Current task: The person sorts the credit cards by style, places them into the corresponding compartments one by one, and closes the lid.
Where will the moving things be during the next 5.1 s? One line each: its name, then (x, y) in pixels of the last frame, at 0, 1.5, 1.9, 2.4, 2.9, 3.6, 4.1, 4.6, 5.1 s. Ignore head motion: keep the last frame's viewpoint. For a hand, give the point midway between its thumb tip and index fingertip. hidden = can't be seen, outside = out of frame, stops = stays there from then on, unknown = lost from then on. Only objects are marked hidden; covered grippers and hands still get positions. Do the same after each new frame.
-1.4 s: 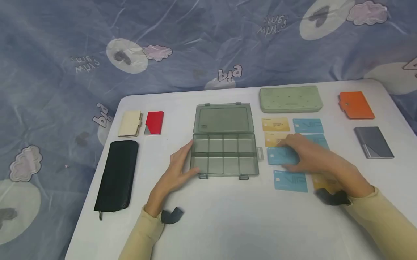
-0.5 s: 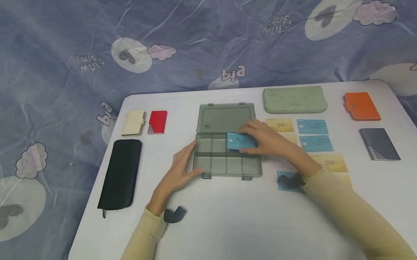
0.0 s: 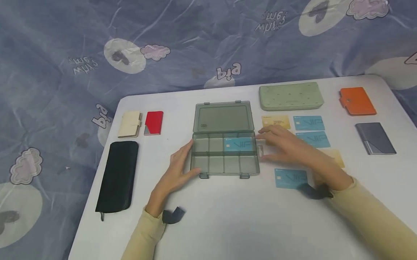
blue VIP card: (291, 178) (285, 167) (284, 163) (285, 149) (239, 140) (239, 145) stops
right hand: (264, 150) (292, 169) (290, 165) (289, 152) (245, 142) (287, 140) (318, 143) (315, 141) (314, 142)

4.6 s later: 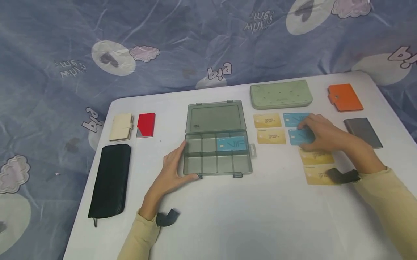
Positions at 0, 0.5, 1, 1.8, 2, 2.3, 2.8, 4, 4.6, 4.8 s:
blue VIP card: (304, 136) (303, 136) (294, 131) (226, 142) stops
blue VIP card: (297, 119) (297, 119) (297, 119) (297, 119) (297, 119) (297, 119) (297, 119) (294, 128) stops
right hand: (305, 138) (304, 138) (295, 134) (227, 142) (230, 143) (230, 141) (258, 135) (298, 130) stops

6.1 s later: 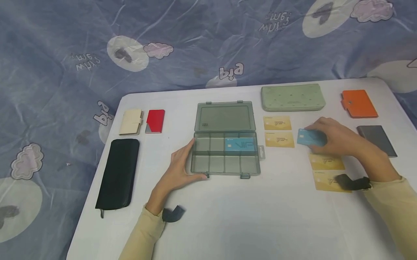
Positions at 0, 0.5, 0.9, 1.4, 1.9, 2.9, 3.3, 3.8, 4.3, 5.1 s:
blue VIP card: (312, 138) (265, 134) (237, 141) (240, 144) stops
gold card: (280, 139) (280, 139) (280, 139) (280, 139) (280, 139) (279, 140) (278, 140) (280, 138) (246, 154) (233, 163)
right hand: (312, 140) (266, 135) (238, 142) (244, 145) (278, 138) (286, 140) (286, 140) (289, 139) (253, 157) (269, 143)

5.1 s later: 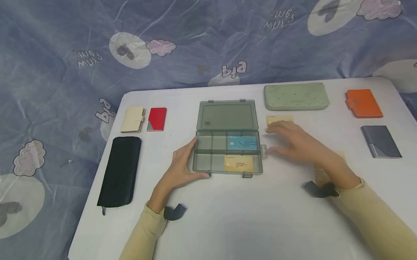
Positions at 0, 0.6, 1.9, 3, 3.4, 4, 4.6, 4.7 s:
gold card: (280, 120) (279, 134) (283, 135) (245, 162) (241, 165) stops
gold card: (327, 162) (327, 162) (327, 162) (327, 162) (329, 161) (331, 159) (327, 154) (326, 154)
right hand: (272, 142) (288, 146) (290, 136) (252, 162) (302, 160) (334, 161) (328, 156) (328, 156)

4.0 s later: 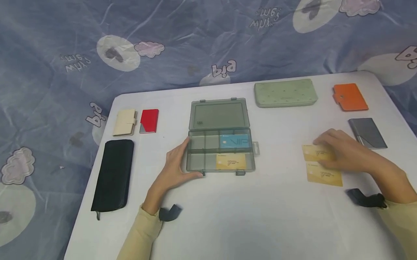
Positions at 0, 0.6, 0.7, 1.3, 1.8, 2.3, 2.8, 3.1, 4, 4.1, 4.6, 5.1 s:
gold card: (319, 153) (315, 148) (314, 148) (251, 152) (235, 157) (233, 161) (233, 161) (233, 161) (233, 161) (233, 161) (233, 161) hidden
gold card: (324, 175) (324, 175) (324, 175) (324, 175) (324, 175) (324, 174) (323, 174) (322, 173) (270, 151) (251, 153) (236, 158) (232, 161)
right hand: (323, 155) (317, 150) (317, 150) (254, 154) (236, 158) (275, 161) (326, 177) (324, 174) (274, 152) (253, 154) (236, 160) (231, 166)

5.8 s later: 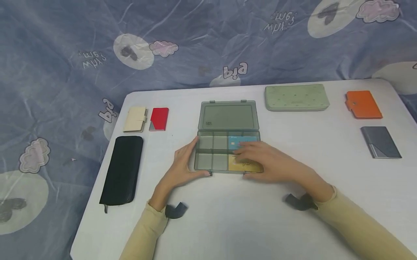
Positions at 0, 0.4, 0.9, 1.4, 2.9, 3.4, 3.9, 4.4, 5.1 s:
translucent green compartment box: (229, 139) (229, 139) (228, 139) (228, 137) (229, 151) (230, 150) (229, 131) stops
blue VIP card: (242, 141) (242, 141) (242, 141) (242, 141) (242, 141) (241, 141) (239, 123) stops
gold card: (244, 163) (244, 162) (244, 162) (244, 162) (244, 162) (244, 161) (243, 140) stops
left hand: (207, 154) (195, 136) (203, 133) (201, 132) (204, 143) (210, 147) (211, 138) (212, 141) (215, 140)
right hand: (245, 169) (269, 137) (265, 136) (264, 133) (261, 147) (257, 166) (254, 144) (252, 143) (248, 144)

